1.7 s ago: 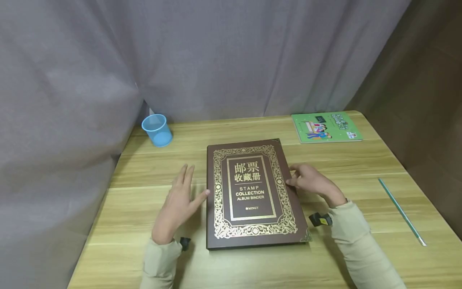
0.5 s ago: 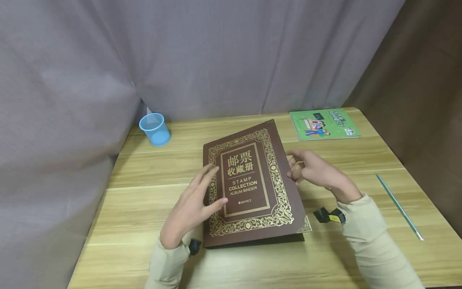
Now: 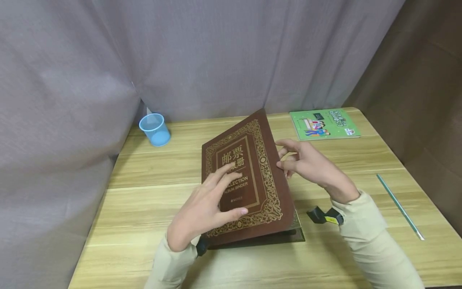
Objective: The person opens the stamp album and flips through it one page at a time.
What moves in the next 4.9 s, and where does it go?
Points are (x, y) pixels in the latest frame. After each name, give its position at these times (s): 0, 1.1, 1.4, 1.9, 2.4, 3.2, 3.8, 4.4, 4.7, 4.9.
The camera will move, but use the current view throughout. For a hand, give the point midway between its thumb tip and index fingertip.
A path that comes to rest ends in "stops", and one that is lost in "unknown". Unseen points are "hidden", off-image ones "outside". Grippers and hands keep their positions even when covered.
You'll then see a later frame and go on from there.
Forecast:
brown stamp album binder: (250, 185) (241, 186) (240, 188) (239, 187) (238, 188) (230, 189) (221, 191) (215, 192) (211, 193) (210, 194)
left hand: (252, 191) (264, 213) (258, 213) (248, 204) (238, 203) (205, 203) (173, 211) (142, 213) (121, 220) (112, 224)
right hand: (283, 153) (252, 150) (254, 148) (262, 155) (271, 162) stops

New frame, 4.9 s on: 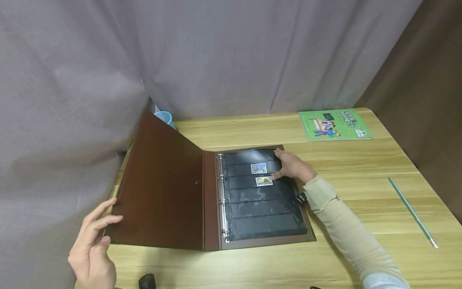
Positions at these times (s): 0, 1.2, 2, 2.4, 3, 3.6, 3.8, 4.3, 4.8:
left hand: (121, 226) (115, 229) (145, 232) (161, 234) (189, 226) (204, 220) (205, 217) (203, 200) (205, 191)
right hand: (280, 164) (280, 161) (294, 167) (296, 169) (282, 157) (258, 150) (250, 148) (229, 150) (206, 154)

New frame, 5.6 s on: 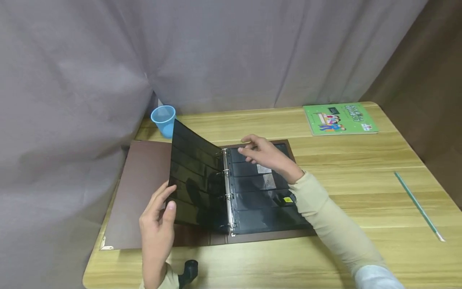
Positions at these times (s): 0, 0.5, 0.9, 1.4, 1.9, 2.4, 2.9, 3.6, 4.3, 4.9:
left hand: (184, 192) (170, 197) (167, 203) (171, 209) (179, 213) (183, 218) stops
right hand: (247, 145) (279, 152) (284, 159) (285, 160) (285, 159) (285, 159) (285, 159) (284, 161) (285, 154) (297, 155)

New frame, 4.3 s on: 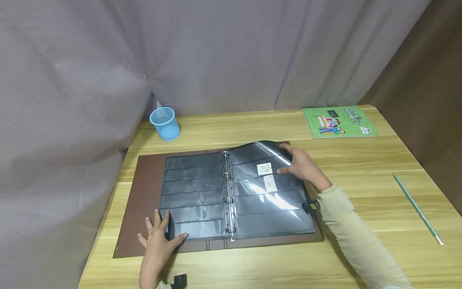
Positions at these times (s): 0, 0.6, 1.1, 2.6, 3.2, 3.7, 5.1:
right hand: (286, 157) (298, 158) (299, 165) (272, 149) (252, 140) (233, 144) (198, 167)

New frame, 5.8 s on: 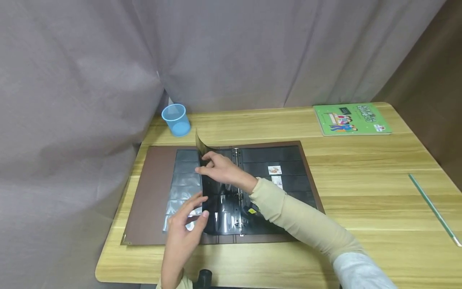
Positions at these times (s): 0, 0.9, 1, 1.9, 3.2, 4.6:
left hand: (216, 204) (199, 206) (195, 205) (181, 208) (199, 221) unknown
right hand: (207, 163) (261, 148) (266, 149) (294, 160) (294, 163) (311, 150)

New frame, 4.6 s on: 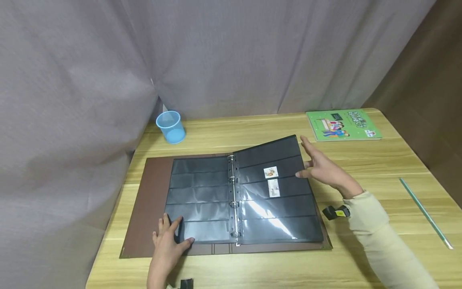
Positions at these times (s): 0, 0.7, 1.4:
right hand: (305, 155) (302, 166) (282, 151)

